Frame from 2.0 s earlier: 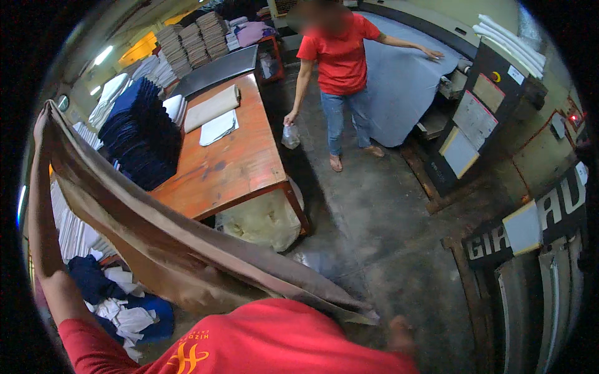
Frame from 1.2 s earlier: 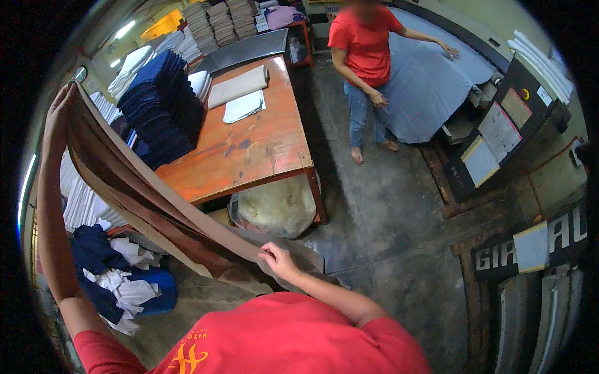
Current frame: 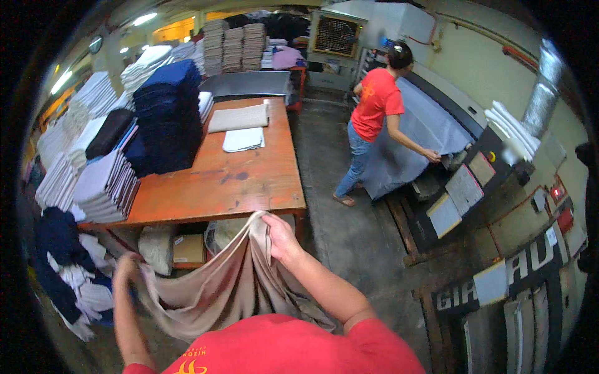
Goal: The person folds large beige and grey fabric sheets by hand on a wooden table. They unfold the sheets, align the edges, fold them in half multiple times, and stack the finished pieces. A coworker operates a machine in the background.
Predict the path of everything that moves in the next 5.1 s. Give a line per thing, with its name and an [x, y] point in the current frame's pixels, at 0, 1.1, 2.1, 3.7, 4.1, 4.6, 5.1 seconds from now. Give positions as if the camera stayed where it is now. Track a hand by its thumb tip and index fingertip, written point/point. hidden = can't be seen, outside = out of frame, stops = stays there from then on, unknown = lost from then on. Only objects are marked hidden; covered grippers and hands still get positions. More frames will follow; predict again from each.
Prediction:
large beige fabric sheet: [225, 285] [228, 248] [348, 260] [433, 195] [413, 216] [376, 219] [350, 251]
left hand: [137, 262]/[138, 257] [191, 284]/[189, 280] [250, 313]/[257, 301] [324, 256]/[311, 232] [332, 302]/[332, 276] [275, 315]/[282, 303] [238, 288]/[236, 281]
right hand: [262, 216]/[257, 215] [290, 109]/[269, 112] [489, 173]/[481, 168] unknown

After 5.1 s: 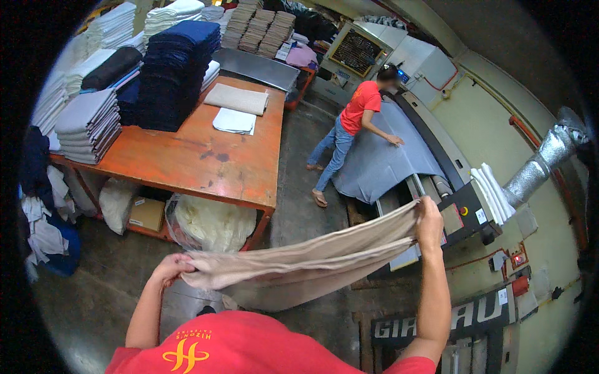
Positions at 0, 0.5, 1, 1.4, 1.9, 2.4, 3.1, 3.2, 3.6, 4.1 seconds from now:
large beige fabric sheet: [314, 264] [324, 270] [294, 258] [229, 238] [211, 338] [193, 258] [215, 202] [219, 193] [222, 153] [231, 132]
left hand: [192, 270]/[190, 263] [198, 302]/[200, 296] [166, 248]/[170, 246] [78, 158]/[80, 145] [40, 186]/[39, 180] [181, 160]/[188, 154] [161, 100]/[164, 99] [148, 84]/[152, 80] [135, 3]/outside [191, 6]/[186, 8]
right hand: [425, 207]/[424, 201] [444, 208]/[442, 202] [433, 200]/[432, 190] [411, 213]/[408, 208] [335, 176]/[331, 172] [185, 158]/[190, 149] [256, 241]/[258, 226] [279, 208]/[288, 196] [338, 69]/[348, 61] [331, 54]/[338, 51]

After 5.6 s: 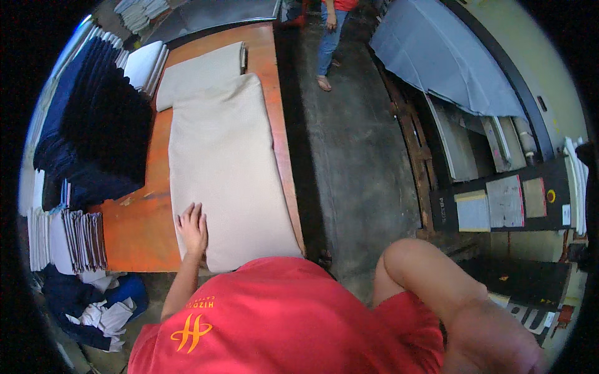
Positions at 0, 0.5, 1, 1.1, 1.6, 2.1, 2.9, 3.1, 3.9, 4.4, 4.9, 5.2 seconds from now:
large beige fabric sheet: [229, 182] [229, 182] [229, 182] [229, 182] [230, 185] [226, 184] [250, 369] [241, 326] [224, 148] [226, 170] [224, 179] [220, 182]
left hand: [203, 217]/[199, 205] [207, 215]/[192, 206] [186, 233]/[172, 227] [186, 245]/[171, 239] [185, 253]/[181, 257] [191, 251]/[191, 255] outside [139, 343]/[143, 332] [128, 71]/[111, 69] [177, 197]/[170, 197] [165, 201]/[163, 203] [176, 226]/[174, 224]

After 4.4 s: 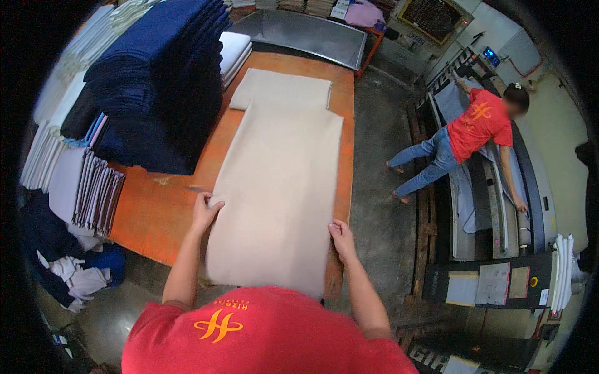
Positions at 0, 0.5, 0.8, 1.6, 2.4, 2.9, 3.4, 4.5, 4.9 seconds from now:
large beige fabric sheet: [278, 196] [278, 206] [272, 207] [289, 210] [291, 196] [289, 211] [286, 220] stops
left hand: [220, 201]/[210, 198] [213, 202]/[208, 202] [211, 229]/[207, 226] [251, 167]/[247, 169] [251, 155]/[244, 147] [231, 223]/[233, 221] [223, 271]/[213, 255] [237, 232]/[232, 219] [224, 252]/[212, 239]
right hand: [329, 225]/[331, 223] [313, 264]/[324, 258] [307, 268]/[311, 261] [339, 201]/[344, 201] [346, 165]/[349, 162] [325, 280]/[322, 276] [321, 297]/[327, 290] [345, 249]/[354, 244] [337, 262]/[347, 261]

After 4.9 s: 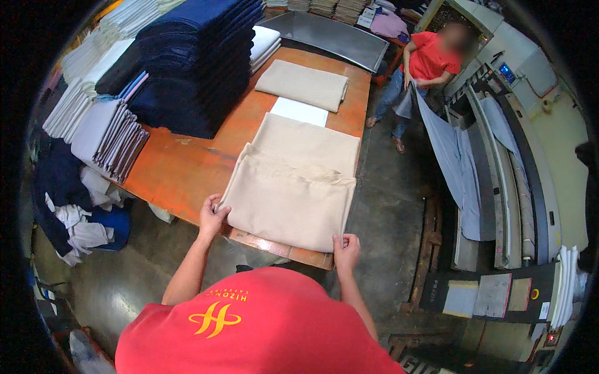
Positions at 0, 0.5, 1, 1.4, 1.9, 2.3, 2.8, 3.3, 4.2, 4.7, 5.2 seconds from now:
large beige fabric sheet: [295, 184] [293, 192] [294, 206] [305, 195] [306, 200] [327, 81] [306, 83] stops
left hand: [228, 209]/[219, 196] [224, 227]/[218, 206] [210, 207]/[219, 194] [271, 162]/[264, 149] [267, 177]/[261, 177] [284, 68]/[279, 59] [267, 88]/[260, 76] [256, 134]/[253, 130] [349, 199]/[342, 185] [378, 190]/[377, 180] [423, 219]/[420, 216]
right hand: [334, 237]/[345, 237] [332, 254]/[345, 251] [346, 278]/[353, 269] [355, 208]/[353, 214] [348, 234]/[361, 234] [374, 108]/[379, 99] [338, 101]/[344, 98] [372, 244]/[372, 245] [391, 300]/[390, 298] [418, 267]/[415, 268] [444, 238]/[436, 245]

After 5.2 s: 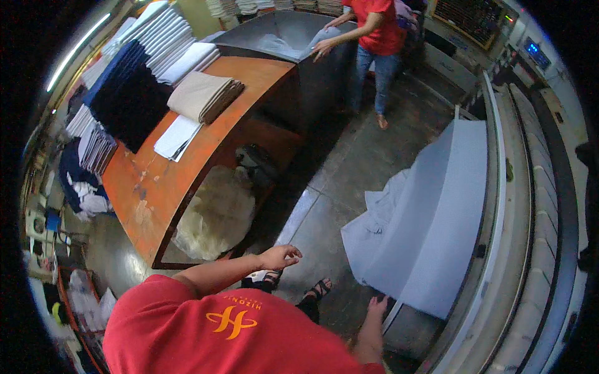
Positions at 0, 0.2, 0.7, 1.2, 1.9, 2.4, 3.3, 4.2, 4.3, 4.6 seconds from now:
large grey fabric sheet: [426, 224] [423, 223] [441, 220] [405, 240] [328, 264] [257, 302] [210, 312] [147, 324] [148, 322] [152, 321]
left hand: [297, 262]/[300, 257] [319, 265]/[321, 258] [372, 273]/[375, 243] [367, 313]/[385, 306] [230, 208]/[248, 214] [199, 317]/[214, 324] [167, 273]/[183, 296] [135, 353]/[144, 361] [135, 353]/[145, 361] [138, 356]/[150, 367]
right hand: [390, 294]/[383, 299] [394, 291]/[388, 296] [398, 272]/[399, 259] [316, 294]/[331, 282] [237, 339]/[253, 324] [247, 352]/[262, 346] [134, 330]/[140, 322] outside outside outside

